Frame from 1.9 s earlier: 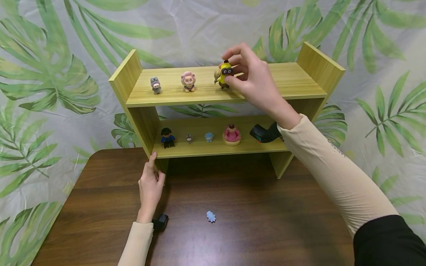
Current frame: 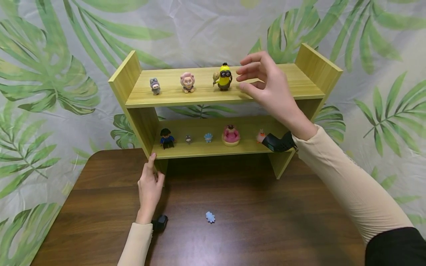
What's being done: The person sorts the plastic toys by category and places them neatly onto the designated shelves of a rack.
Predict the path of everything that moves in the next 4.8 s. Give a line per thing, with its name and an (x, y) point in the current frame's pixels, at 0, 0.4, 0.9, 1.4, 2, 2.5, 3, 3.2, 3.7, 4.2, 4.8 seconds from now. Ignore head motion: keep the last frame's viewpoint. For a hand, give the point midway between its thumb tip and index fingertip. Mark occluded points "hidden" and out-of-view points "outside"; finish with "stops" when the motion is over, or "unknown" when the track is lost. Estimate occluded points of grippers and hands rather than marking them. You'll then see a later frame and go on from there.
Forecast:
right hand: (242, 75) (249, 82) (252, 95) (249, 113) (243, 135) (236, 153) (228, 174) (225, 181) (219, 198) (216, 210) (212, 216)

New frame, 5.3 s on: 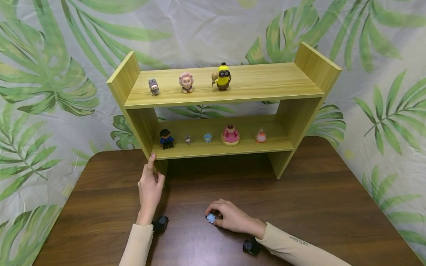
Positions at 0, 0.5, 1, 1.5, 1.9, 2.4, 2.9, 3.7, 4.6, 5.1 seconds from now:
light blue figurine with a frilly hat: (211, 218) (211, 218) (213, 211) (216, 202) (219, 195) (223, 190) (229, 182) (237, 170) (252, 145) (256, 133)
right hand: (212, 217) (211, 217) (214, 210) (217, 201) (220, 194) (223, 187) (229, 179) (237, 169) (252, 144) (256, 132)

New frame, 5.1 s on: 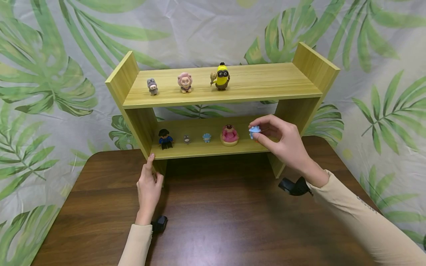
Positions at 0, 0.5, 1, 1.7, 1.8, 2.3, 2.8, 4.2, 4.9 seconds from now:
light blue figurine with a frilly hat: (254, 132) (258, 117) (263, 101) (266, 81) (266, 80) (264, 79) stops
right hand: (255, 132) (259, 117) (264, 101) (267, 79) (266, 78) (264, 76) (262, 78) (291, 90) (283, 134)

